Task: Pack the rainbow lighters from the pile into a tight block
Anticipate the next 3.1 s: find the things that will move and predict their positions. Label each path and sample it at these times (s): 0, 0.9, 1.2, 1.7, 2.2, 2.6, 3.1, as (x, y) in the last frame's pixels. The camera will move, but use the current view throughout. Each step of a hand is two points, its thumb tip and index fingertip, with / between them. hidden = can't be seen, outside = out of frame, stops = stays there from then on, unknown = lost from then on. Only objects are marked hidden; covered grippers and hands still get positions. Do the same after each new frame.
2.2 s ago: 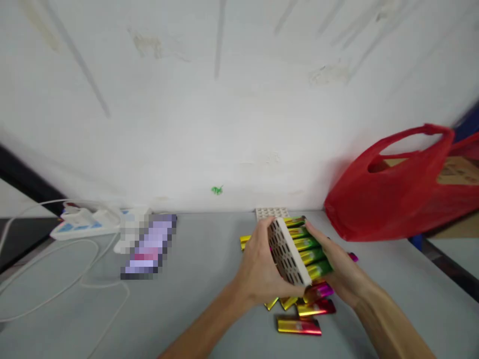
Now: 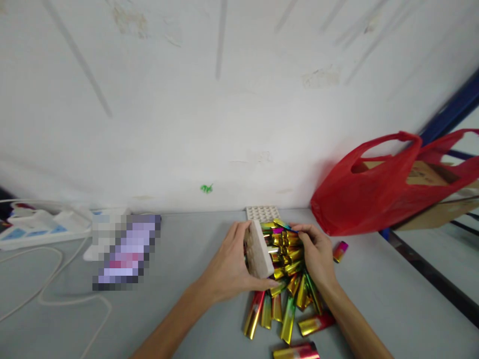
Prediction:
white plastic lighter tray: (258, 250) (251, 237) (225, 231) (190, 274) (190, 278) stops
bunch of rainbow lighters: (286, 254) (282, 257) (279, 267) (278, 274) (278, 274) (280, 275) (288, 277)
left hand: (276, 285)/(261, 227) (269, 261)/(255, 218) (245, 247)/(226, 209) (200, 288)/(193, 240) (252, 348)/(241, 258) (284, 347)/(265, 253) (292, 340)/(272, 251)
right hand: (298, 230)/(294, 231) (296, 230)/(290, 232) (298, 229)/(289, 231) (311, 241)/(304, 241) outside/(274, 285) (293, 351)/(291, 268) (328, 280)/(324, 248)

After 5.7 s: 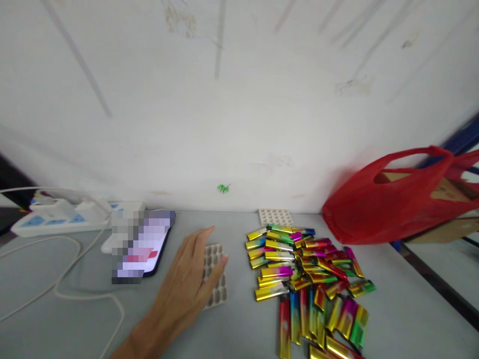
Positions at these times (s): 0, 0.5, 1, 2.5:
left hand: (222, 255)/(217, 230) (221, 256)/(216, 230) (223, 257)/(218, 237) (235, 274)/(237, 267)

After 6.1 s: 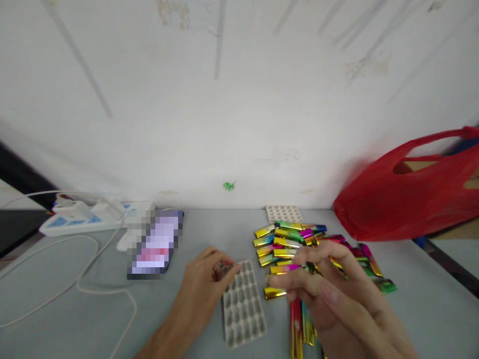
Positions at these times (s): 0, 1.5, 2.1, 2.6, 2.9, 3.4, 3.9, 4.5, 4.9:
bunch of rainbow lighters: (318, 262) (318, 262) (318, 262) (318, 262) (318, 262) (318, 262) (322, 276) (329, 274) (328, 272)
magenta and gold lighter: (284, 268) (285, 271) (255, 247) (265, 251) (267, 248) (243, 282) (221, 274) (223, 270) (222, 268)
left hand: (239, 264)/(235, 271) (232, 255)/(226, 270) (236, 268)/(229, 270) (235, 266)/(230, 266) (235, 266)/(235, 263) (247, 283)/(251, 269) (234, 254)/(239, 259) (239, 264)/(245, 266) (232, 266)/(243, 264)

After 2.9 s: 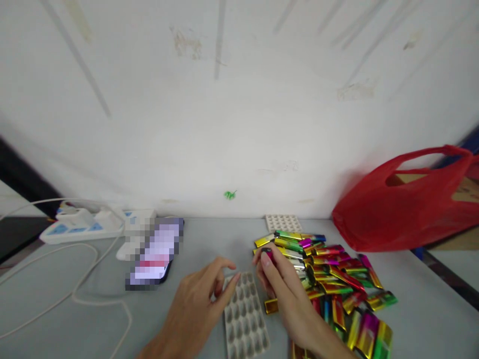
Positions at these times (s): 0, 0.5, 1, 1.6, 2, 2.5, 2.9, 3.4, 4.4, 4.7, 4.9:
magenta and gold lighter: (267, 257) (244, 291) (222, 283) (224, 279) (223, 277) (225, 277) (232, 282) (263, 276) (266, 284) stops
left hand: (235, 276)/(236, 272) (248, 292)/(252, 278) (235, 263)/(240, 268) (240, 273)/(245, 276) (233, 275)/(244, 273) (231, 269)/(241, 265) (240, 281)/(235, 280) (229, 267)/(234, 264) (235, 274)/(244, 281) stops
right hand: (264, 255)/(254, 270) (252, 288)/(232, 291) outside outside/(285, 338) outside/(279, 308) (226, 284)/(218, 271) (218, 307)/(220, 290) (253, 283)/(243, 276) (264, 263)/(272, 308) (269, 270)/(273, 310) (263, 271)/(272, 310)

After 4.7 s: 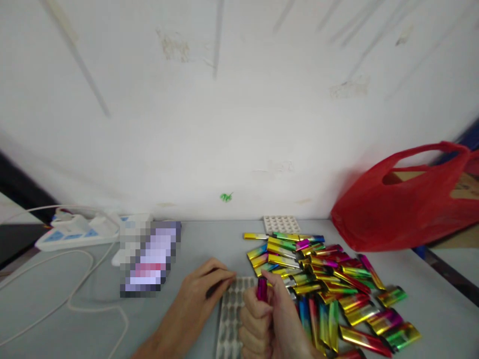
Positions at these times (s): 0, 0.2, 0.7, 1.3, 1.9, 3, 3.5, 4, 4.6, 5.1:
white plastic lighter tray: (234, 319) (235, 321) (235, 321) (235, 321) (237, 323) (241, 324) (242, 322) (240, 321) (242, 323) (243, 324)
magenta and gold lighter: (262, 289) (262, 290) (262, 292) (259, 280) (239, 276) (226, 282) stops
blue and gold lighter: (260, 260) (260, 260) (260, 260) (260, 260) (260, 260) (260, 260) (247, 256) (243, 259) (237, 260) (257, 271)
left hand: (231, 279)/(241, 283) (232, 278)/(242, 284) (233, 280)/(242, 287) (235, 285)/(241, 280) (240, 295)/(241, 283) (239, 292)/(240, 279) (238, 295)/(240, 277) (238, 294)/(235, 288) (236, 292)/(236, 282) (235, 292)/(231, 257)
right hand: (264, 275)/(270, 315) (258, 276)/(268, 316) (263, 275)/(270, 318) (263, 262)/(247, 280) (239, 285)/(233, 275) (247, 284)/(237, 260) (255, 280)/(240, 262) (244, 282)/(231, 263) (248, 282)/(231, 267) (252, 274)/(241, 271)

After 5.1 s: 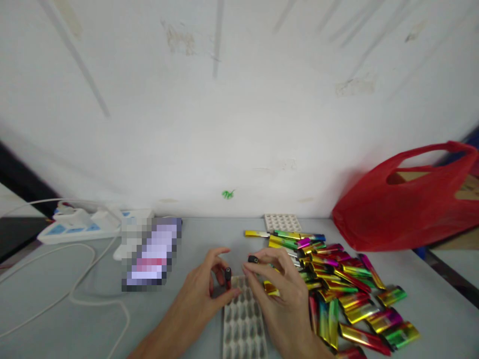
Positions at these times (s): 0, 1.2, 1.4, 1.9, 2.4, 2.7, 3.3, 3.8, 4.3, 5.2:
blue and gold lighter: (259, 267) (263, 269) (267, 269) (271, 267) (267, 263) (263, 262) (271, 264) (254, 266) (242, 270) (233, 276)
left hand: (236, 289)/(232, 254) (236, 289)/(233, 256) (235, 288)/(233, 255) (235, 288)/(233, 255) (235, 288)/(233, 256) (236, 287)/(234, 256) (236, 288)/(234, 256) (238, 289)/(237, 273) (240, 291)/(238, 281) (240, 286)/(234, 287)
right hand: (253, 270)/(243, 267) (264, 250)/(264, 286) (268, 252)/(275, 290) (272, 258)/(280, 289) (270, 251)/(266, 277) (268, 252)/(260, 273) (272, 253)/(272, 280) (254, 259)/(243, 258) (246, 267)/(240, 259) (260, 266)/(249, 254)

